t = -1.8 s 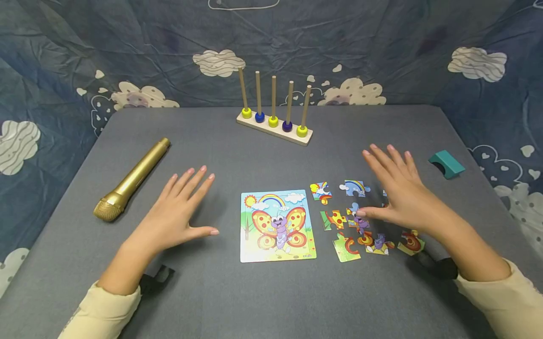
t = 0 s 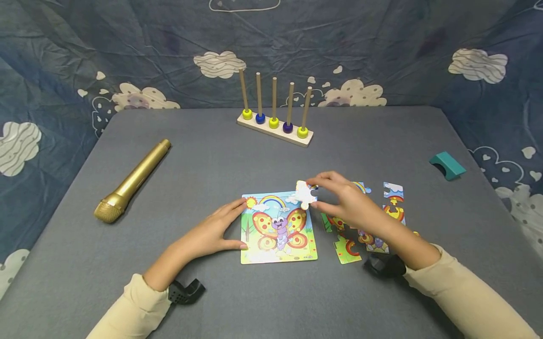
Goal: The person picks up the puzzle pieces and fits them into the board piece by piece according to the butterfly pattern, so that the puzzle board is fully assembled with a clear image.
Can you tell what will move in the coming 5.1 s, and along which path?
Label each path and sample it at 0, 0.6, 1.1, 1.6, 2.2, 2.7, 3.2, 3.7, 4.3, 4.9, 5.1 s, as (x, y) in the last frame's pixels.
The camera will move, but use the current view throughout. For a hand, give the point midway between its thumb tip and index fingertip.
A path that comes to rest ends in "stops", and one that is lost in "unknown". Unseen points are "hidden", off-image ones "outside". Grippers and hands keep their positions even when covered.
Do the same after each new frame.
sun corner puzzle piece: (305, 195) (265, 210) (256, 205) (255, 204) (251, 201) stops
rainbow puzzle piece: (361, 187) (361, 187) (361, 187) (361, 187) (361, 187) (361, 187) (353, 188) (352, 185) (296, 198) (269, 203) (270, 203)
right hand: (316, 195) (273, 214) (265, 207) (269, 205) (348, 179) (363, 182) (362, 187) (359, 186) (308, 202) (281, 205) (281, 205)

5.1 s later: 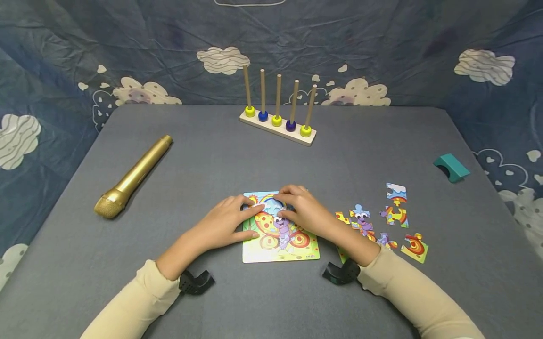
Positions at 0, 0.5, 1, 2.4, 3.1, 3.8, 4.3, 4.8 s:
cloud corner puzzle piece: (396, 192) (396, 192) (396, 192) (395, 192) (374, 189) (298, 204) stops
left hand: (270, 220) (269, 219) (270, 219) (269, 218) (271, 218) (286, 218) (294, 223) (292, 219)
right hand: (283, 205) (282, 208) (335, 188) (402, 195) (379, 194) (305, 208) (300, 207) (300, 210)

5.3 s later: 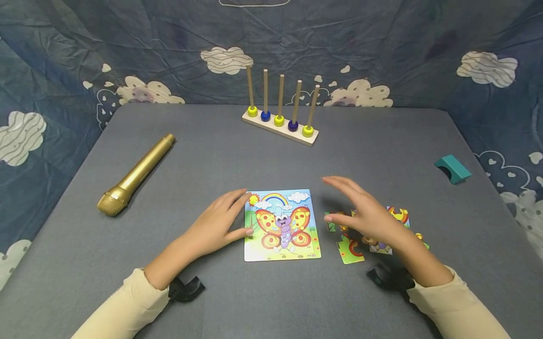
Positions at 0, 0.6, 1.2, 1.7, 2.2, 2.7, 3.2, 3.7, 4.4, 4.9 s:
tree and spotted wing puzzle piece: (337, 226) (337, 226) (339, 220) (330, 217) (273, 224) (265, 223) stops
left hand: (261, 212) (257, 222) unknown
right hand: (330, 199) (346, 212) (345, 221) (337, 219) (287, 225) (273, 224) (270, 224) (271, 225) (349, 209) (368, 215)

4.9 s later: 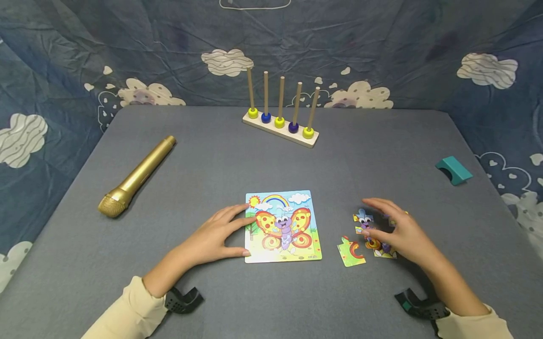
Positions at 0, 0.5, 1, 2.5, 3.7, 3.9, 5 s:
butterfly face puzzle piece: (365, 222) (366, 223) (366, 224) (288, 228) (283, 222) stops
right hand: (369, 217) (368, 224) (366, 225) (291, 228) (290, 221) (303, 217) (406, 210)

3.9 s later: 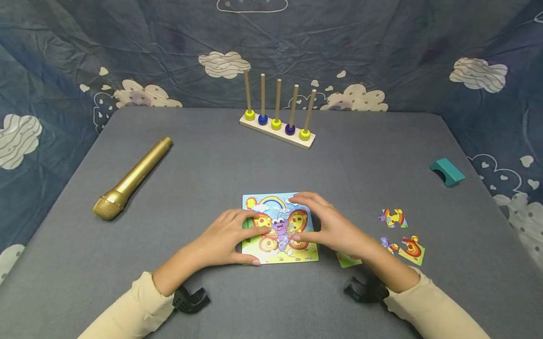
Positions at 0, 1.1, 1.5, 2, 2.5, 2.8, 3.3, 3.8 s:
yellow spotted wing puzzle piece: (394, 218) (394, 218) (393, 217) (394, 219) (386, 215) (355, 218) (300, 224) (295, 224)
left hand: (273, 245) (273, 245) (273, 245) (273, 245) (273, 244) (275, 245) (278, 245) (289, 242)
right hand: (300, 218) (401, 211) (397, 216) (402, 219) (392, 215) (361, 220) (308, 225) (301, 225)

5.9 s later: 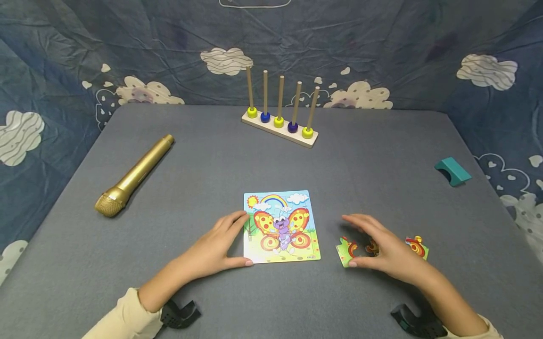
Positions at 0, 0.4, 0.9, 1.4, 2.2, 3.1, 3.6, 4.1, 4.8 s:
green corner puzzle piece with red arc: (347, 252) (347, 252) (349, 252) (344, 250) (277, 242) (269, 244) stops
left hand: (260, 236) (259, 236) (259, 236) (261, 235) (266, 231) (269, 247) stops
right hand: (351, 238) (354, 245) (353, 250) (348, 248) (285, 239) (274, 239) (276, 238) (320, 229) (383, 235)

